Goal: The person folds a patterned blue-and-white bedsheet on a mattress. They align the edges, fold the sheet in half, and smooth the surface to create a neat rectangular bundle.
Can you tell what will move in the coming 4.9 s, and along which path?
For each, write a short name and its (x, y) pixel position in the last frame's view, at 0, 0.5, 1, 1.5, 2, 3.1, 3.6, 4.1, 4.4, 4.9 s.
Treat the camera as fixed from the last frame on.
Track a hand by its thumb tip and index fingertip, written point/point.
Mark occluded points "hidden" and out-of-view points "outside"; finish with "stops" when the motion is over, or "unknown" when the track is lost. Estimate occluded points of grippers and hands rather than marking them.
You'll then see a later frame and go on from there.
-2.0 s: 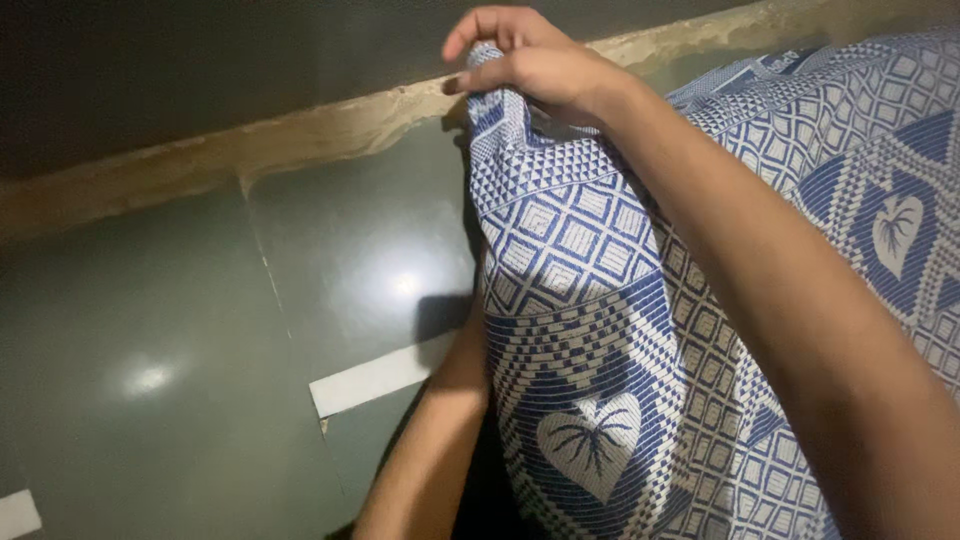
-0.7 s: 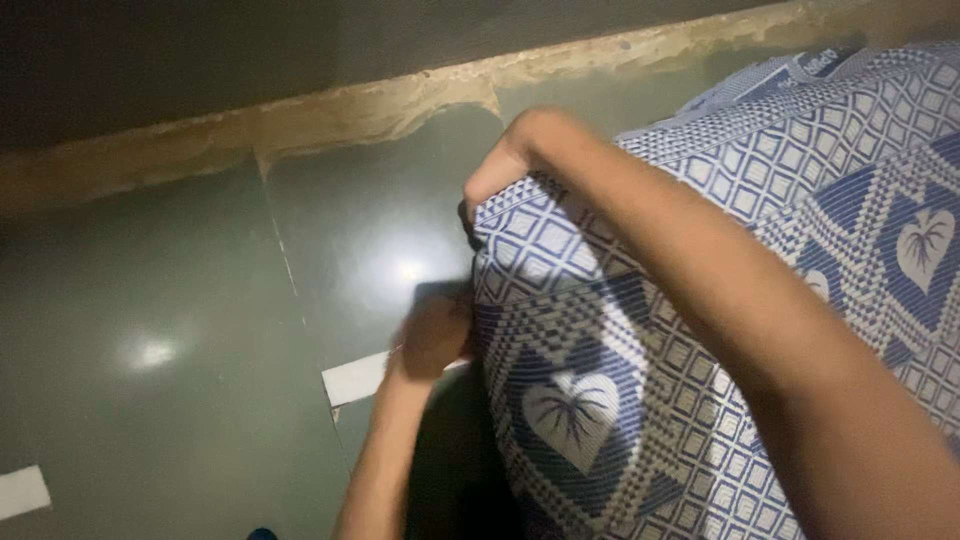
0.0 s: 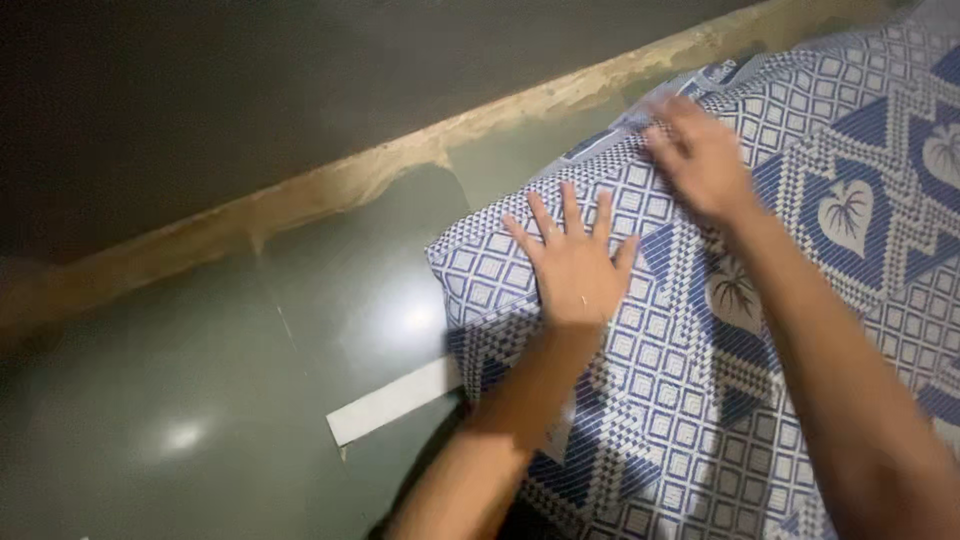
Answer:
blue-and-white patterned bedsheet: (727, 322) (882, 234) (955, 172) (881, 178) (865, 153) (854, 176) (843, 163) (864, 163) stops
left hand: (633, 236)/(601, 187) (619, 220)/(592, 166) (640, 212)/(606, 147) (624, 223)/(577, 158) (615, 217)/(568, 188) (704, 112)/(647, 120) (731, 153)/(663, 98) (753, 110)/(666, 120) (746, 120)/(673, 135) (742, 101)/(670, 114)
right hand: (646, 135)/(648, 101) (687, 149)/(689, 106) (699, 130)/(704, 84) (669, 158)/(658, 121) (662, 147)/(649, 121) (646, 118)/(643, 132) (699, 47)/(696, 36) (696, 51)/(698, 32) (671, 94)/(683, 110) (684, 110)/(702, 117)

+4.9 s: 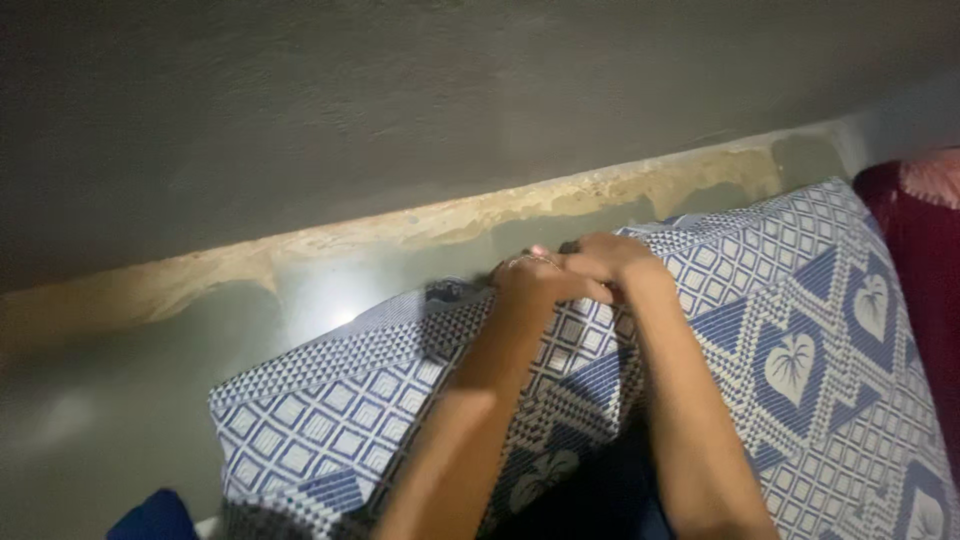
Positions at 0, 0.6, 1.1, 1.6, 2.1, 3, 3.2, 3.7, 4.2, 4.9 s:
blue-and-white patterned bedsheet: (698, 375) (683, 361) (662, 372) (638, 393) (637, 383) (657, 405) (657, 423) (669, 419) (773, 460) (779, 498)
left hand: (605, 281)/(548, 262) (566, 271)/(526, 257) (475, 255)/(440, 272) (359, 303)/(349, 323) (387, 297)/(375, 306) (389, 333)/(368, 315) (397, 380)/(367, 337) (401, 371)/(371, 330) (517, 398)/(483, 345) (575, 376)/(533, 347)
right hand: (555, 269)/(580, 271) (535, 277)/(551, 263) (537, 248)/(556, 237) (376, 306)/(421, 315) (391, 299)/(413, 294) (399, 355)/(412, 310) (413, 373)/(411, 324) (415, 368)/(413, 320) (532, 316)/(575, 278) (753, 380)/(764, 331)

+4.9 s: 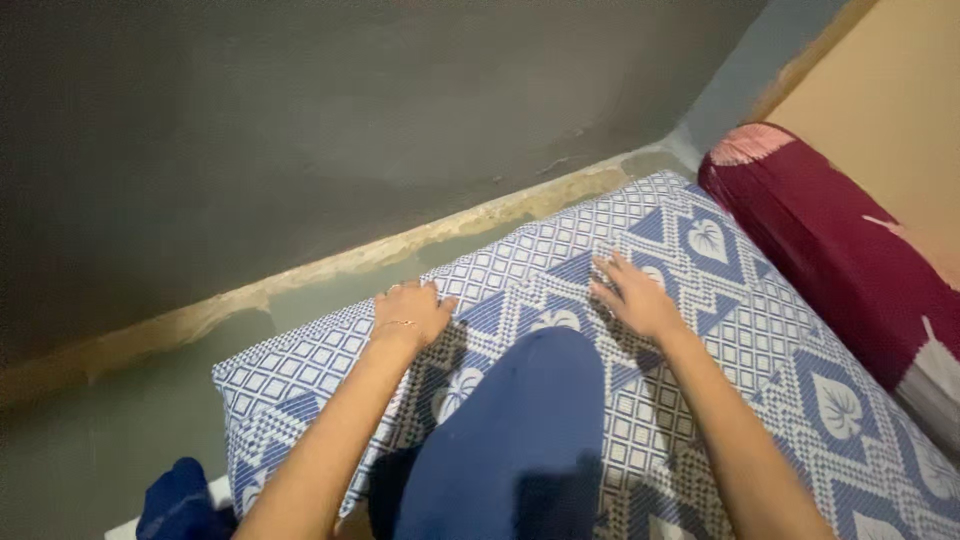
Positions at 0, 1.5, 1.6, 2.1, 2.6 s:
blue-and-white patterned bedsheet: (630, 360) (657, 322) (657, 317) (663, 315) (678, 341)
left hand: (452, 302)/(431, 300) (548, 240)/(529, 246) (547, 240)/(530, 245) (517, 270)/(522, 288) (527, 280)/(519, 281)
right hand: (594, 287)/(596, 257) (532, 242)/(538, 243) (529, 240)/(537, 243) (533, 231)/(544, 239) (532, 228)/(541, 232)

